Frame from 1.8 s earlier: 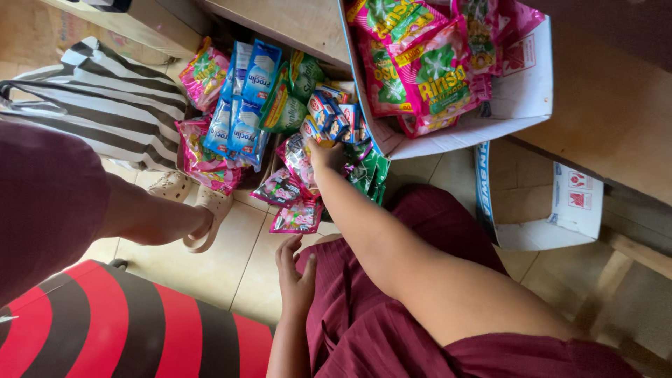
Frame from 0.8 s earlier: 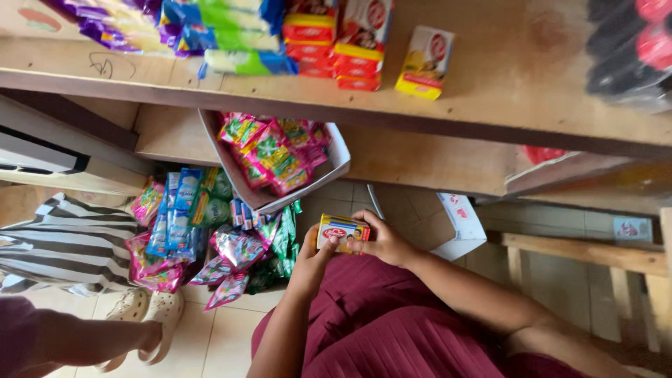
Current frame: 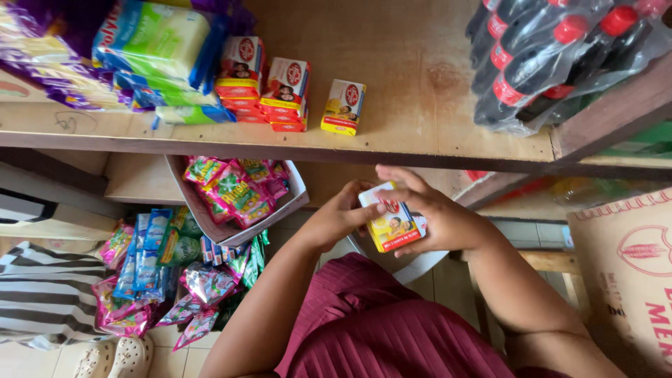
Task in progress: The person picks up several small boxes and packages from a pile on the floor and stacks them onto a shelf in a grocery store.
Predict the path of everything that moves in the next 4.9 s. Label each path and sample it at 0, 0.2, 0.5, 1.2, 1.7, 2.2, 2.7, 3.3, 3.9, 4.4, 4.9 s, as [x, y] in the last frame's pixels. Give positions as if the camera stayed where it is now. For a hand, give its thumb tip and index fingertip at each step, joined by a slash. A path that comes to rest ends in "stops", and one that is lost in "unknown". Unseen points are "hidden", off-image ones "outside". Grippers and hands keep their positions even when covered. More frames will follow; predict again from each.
stack of yellow Lifebuoy soap boxes: [392, 217] [391, 206] [382, 141] [354, 71] [348, 68] [348, 74] stops
stack of red Lifebuoy soap boxes: [286, 93] [286, 93] [286, 93] [286, 93] [286, 93] [286, 93] [286, 93] [312, 100] [309, 98] [325, 85] [300, 143]
left hand: [382, 206]/[378, 192] [379, 193]/[373, 177] [358, 159]/[346, 132] [356, 164]/[341, 126] [355, 163]/[342, 124] [354, 164]/[342, 125] [326, 167]/[308, 128] [326, 164]/[300, 129] [323, 164]/[298, 130] [322, 163]/[297, 130] [307, 187]/[275, 157]
right hand: [397, 258]/[375, 196] [395, 245]/[376, 189] [386, 189]/[373, 130] [362, 121]/[359, 67] [356, 116]/[356, 63] [356, 123]/[358, 66] [320, 127]/[315, 75] [320, 128]/[318, 74] [320, 131]/[309, 72] [329, 116]/[323, 52] [308, 177]/[290, 120]

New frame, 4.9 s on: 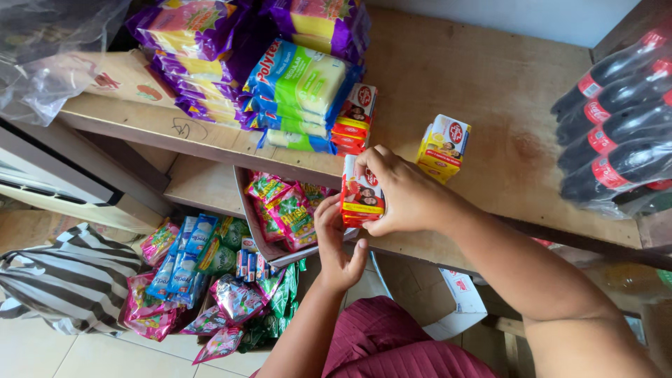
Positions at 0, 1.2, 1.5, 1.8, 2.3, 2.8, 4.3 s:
stack of red Lifebuoy soap boxes: [362, 191] [357, 170] [357, 170] [353, 173] [356, 173] [368, 172] [368, 145]
stack of red Lifebuoy soap boxes: [355, 117] [355, 117] [355, 117] [355, 117] [361, 115] [378, 116] [375, 92]
left hand: [364, 236]/[337, 202] [348, 202]/[330, 174] [348, 204]/[332, 172] [346, 202]/[339, 176] [350, 204]/[342, 178] [358, 200]/[354, 174] [395, 192]/[394, 171]
right hand: [368, 227]/[360, 171] [358, 205]/[359, 161] [355, 205]/[360, 159] [392, 184]/[388, 127] [362, 95]/[360, 109] [388, 102]/[381, 117] [384, 83]/[382, 100]

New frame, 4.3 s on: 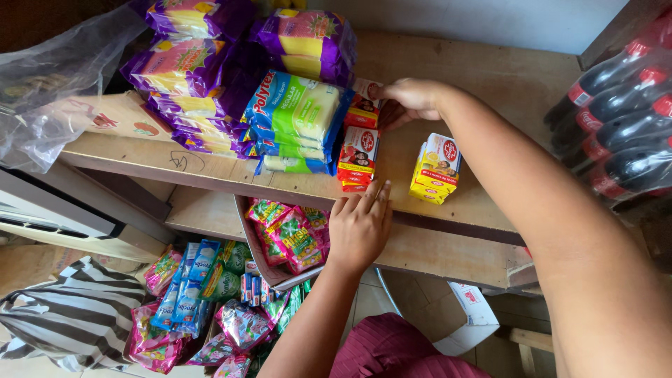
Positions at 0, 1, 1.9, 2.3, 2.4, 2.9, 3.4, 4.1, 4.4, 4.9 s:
stack of yellow Lifebuoy soap boxes: [436, 168] [436, 168] [436, 168] [436, 168] [436, 168] [436, 168] [446, 169] [394, 135] stops
left hand: [388, 202]/[386, 181] [368, 201]/[369, 191] [356, 199]/[355, 181] [358, 199]/[356, 182] [358, 199]/[355, 184] [357, 202]/[356, 187] [364, 222]/[356, 189] [356, 219]/[357, 189] stops
right hand: [373, 93]/[373, 109] [391, 126]/[401, 118] [397, 137]/[391, 132] [393, 134]/[379, 130] [395, 131]/[385, 128] [413, 123]/[397, 124] [445, 209]/[450, 134] [391, 171]/[406, 97] [396, 169]/[415, 112] [391, 169]/[420, 97]

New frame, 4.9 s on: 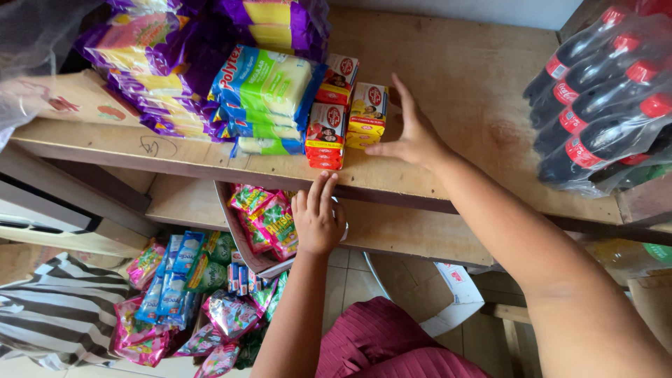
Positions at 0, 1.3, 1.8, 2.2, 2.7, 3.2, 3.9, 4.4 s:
stack of yellow Lifebuoy soap boxes: [366, 116] [361, 134] [346, 148] stops
bunch of yellow Lifebuoy soap boxes: hidden hidden hidden [250, 234] [250, 234] [253, 230] [209, 255] [200, 323]
left hand: [331, 201]/[332, 173] [335, 202]/[333, 170] [284, 285]/[266, 255] [221, 360]/[187, 344] [211, 358]/[185, 339] [207, 346]/[187, 324] [210, 315]/[198, 300] [212, 322]/[219, 316]
right hand: [369, 151]/[397, 78] [373, 174]/[380, 99] [400, 142]/[408, 95] [273, 289]/[263, 282] [277, 277]/[274, 256] [269, 233]/[266, 216] [222, 265]/[233, 253] [265, 226]/[262, 214]

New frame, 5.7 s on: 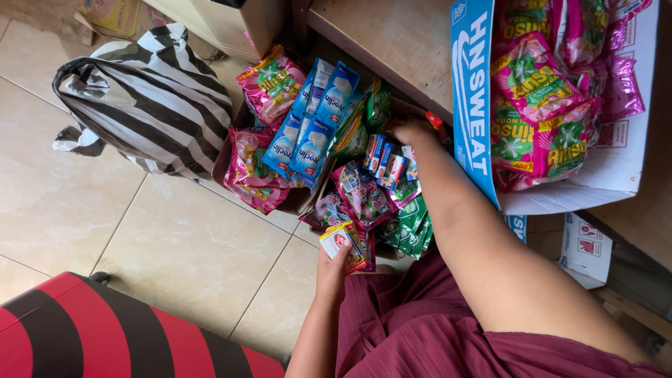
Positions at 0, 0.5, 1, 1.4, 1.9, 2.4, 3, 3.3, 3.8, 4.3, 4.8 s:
bunch of yellow Lifebuoy soap boxes: [342, 246] [354, 255] [415, 309] [557, 356] outside outside outside outside outside outside outside
left hand: [346, 242]/[340, 231] [353, 253]/[345, 236] [398, 300]/[382, 268] [499, 333]/[460, 285] [572, 357]/[551, 301] outside/[591, 354] outside/[570, 341] [565, 377]/[563, 335] outside/[574, 338] outside/[576, 350] outside/[557, 336]
right hand: [390, 124]/[406, 116] [388, 132]/[402, 107] [457, 238]/[443, 202] [575, 344]/[557, 289] outside/[652, 371] outside outside outside outside/[653, 367] outside outside/[638, 369]

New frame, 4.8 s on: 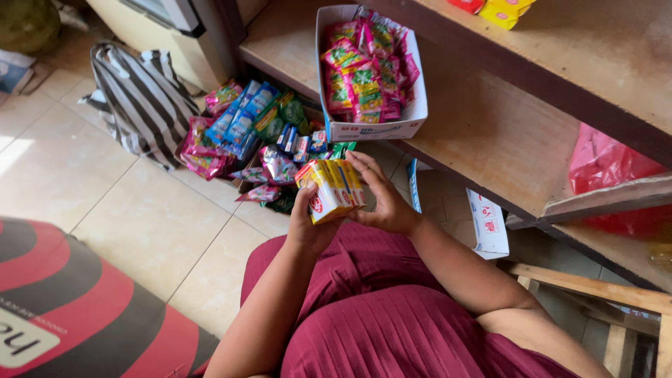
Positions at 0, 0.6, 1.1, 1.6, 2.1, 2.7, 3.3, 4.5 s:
stack of yellow Lifebuoy soap boxes: [506, 12] [506, 12] [506, 12] [506, 12] [506, 12] [506, 12] outside outside
bunch of yellow Lifebuoy soap boxes: [332, 189] [349, 172] [311, 144] [286, 83] [352, 61] [456, 49] [459, 33] [465, 34]
left hand: [311, 188]/[334, 171] [353, 170]/[325, 147] [306, 136]/[293, 125] [278, 70]/[275, 65] [341, 49]/[338, 37] [457, 38]/[453, 31] [461, 19]/[459, 19] [468, 18]/[456, 13]
right hand: [348, 218]/[350, 155] [358, 179]/[361, 147] [316, 146]/[318, 121] [286, 73]/[302, 52] [358, 48]/[368, 38] [495, 53]/[517, 17] [502, 26]/outside outside

